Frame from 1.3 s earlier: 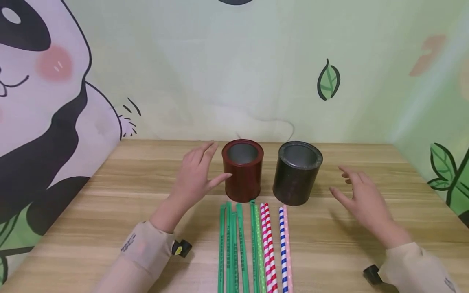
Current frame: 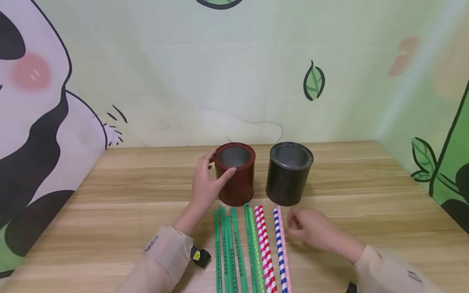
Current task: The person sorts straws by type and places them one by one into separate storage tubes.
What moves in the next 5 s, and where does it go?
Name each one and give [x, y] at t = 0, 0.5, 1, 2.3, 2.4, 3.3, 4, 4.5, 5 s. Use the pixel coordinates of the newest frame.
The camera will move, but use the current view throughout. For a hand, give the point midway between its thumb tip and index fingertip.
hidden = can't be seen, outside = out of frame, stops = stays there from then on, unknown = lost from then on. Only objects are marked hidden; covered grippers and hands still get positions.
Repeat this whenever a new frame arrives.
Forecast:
light pink dotted straw: [284, 250] [285, 249] [293, 249] [275, 132] [272, 122] [238, 148] [230, 151] [224, 152] [230, 153]
right hand: [279, 222] [275, 224] [276, 225] [271, 120] [269, 110] [235, 136] [227, 152] [225, 157] [228, 151]

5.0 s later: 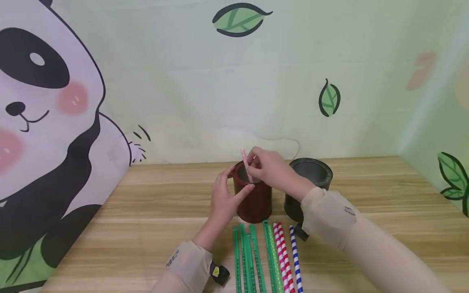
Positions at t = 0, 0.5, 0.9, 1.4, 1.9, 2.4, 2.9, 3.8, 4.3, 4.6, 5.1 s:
blue and white striped straw: [296, 261] [296, 261] [296, 261] [296, 261] [296, 261] [296, 260] [296, 260] [307, 258] [312, 249] [313, 235] [296, 189]
right hand: [245, 165] [259, 166] [270, 187] [277, 211] [279, 224] [285, 231] [285, 234] [287, 228] [287, 213] [288, 196] [285, 156]

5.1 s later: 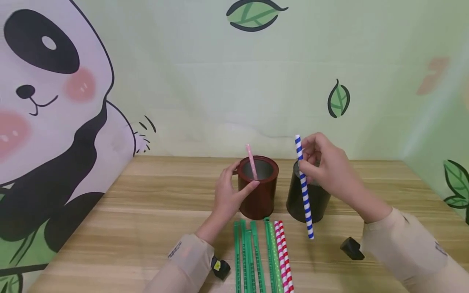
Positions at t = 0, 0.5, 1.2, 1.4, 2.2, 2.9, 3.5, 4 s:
blue and white striped straw: [305, 188] [296, 144] [278, 134] [272, 142] [263, 159] [255, 162] stops
right hand: [293, 154] [294, 119] [280, 114] [273, 121] [259, 144] [250, 158] [251, 159] [256, 149]

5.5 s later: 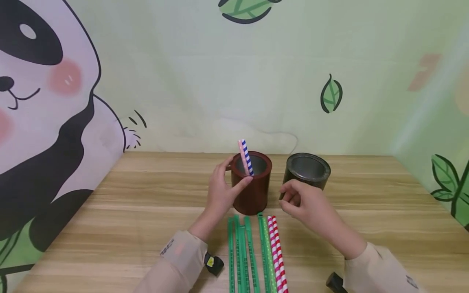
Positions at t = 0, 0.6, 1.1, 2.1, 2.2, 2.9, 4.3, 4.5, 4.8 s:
red and white striped straw: [280, 256] [280, 256] [280, 256] [285, 256] [287, 256] [291, 253] [296, 192] [294, 174] [289, 139]
right hand: [274, 195] [274, 217] [273, 226] [271, 229] [271, 229] [274, 224] [284, 162] [285, 146] [285, 119]

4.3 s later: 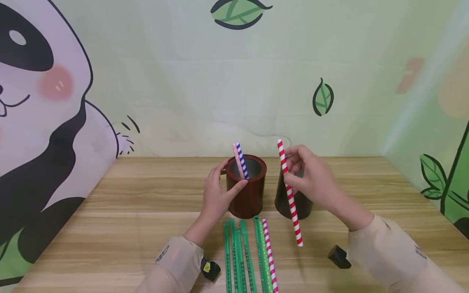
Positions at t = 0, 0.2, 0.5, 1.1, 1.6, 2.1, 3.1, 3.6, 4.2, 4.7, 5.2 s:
red and white striped straw: [290, 193] [288, 176] [282, 141] [263, 133] [253, 151] [247, 153] [240, 161] stops
right hand: [278, 164] [279, 148] [278, 122] [261, 118] [250, 134] [242, 146] [239, 151] [248, 144] [260, 155] [263, 179] [265, 204]

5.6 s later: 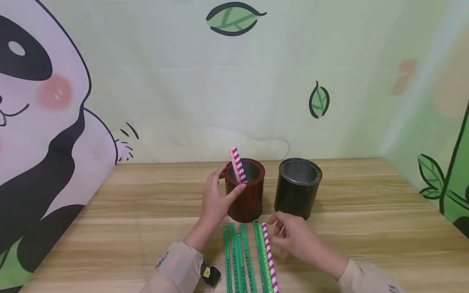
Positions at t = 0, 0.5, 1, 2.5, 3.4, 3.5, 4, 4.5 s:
magenta and white striped straw: [270, 258] [270, 258] [270, 258] [281, 251] [286, 193] [284, 181] [271, 138] [256, 142]
right hand: [265, 224] [263, 232] [261, 234] [264, 220] [273, 166] [273, 156] [266, 118] [252, 124]

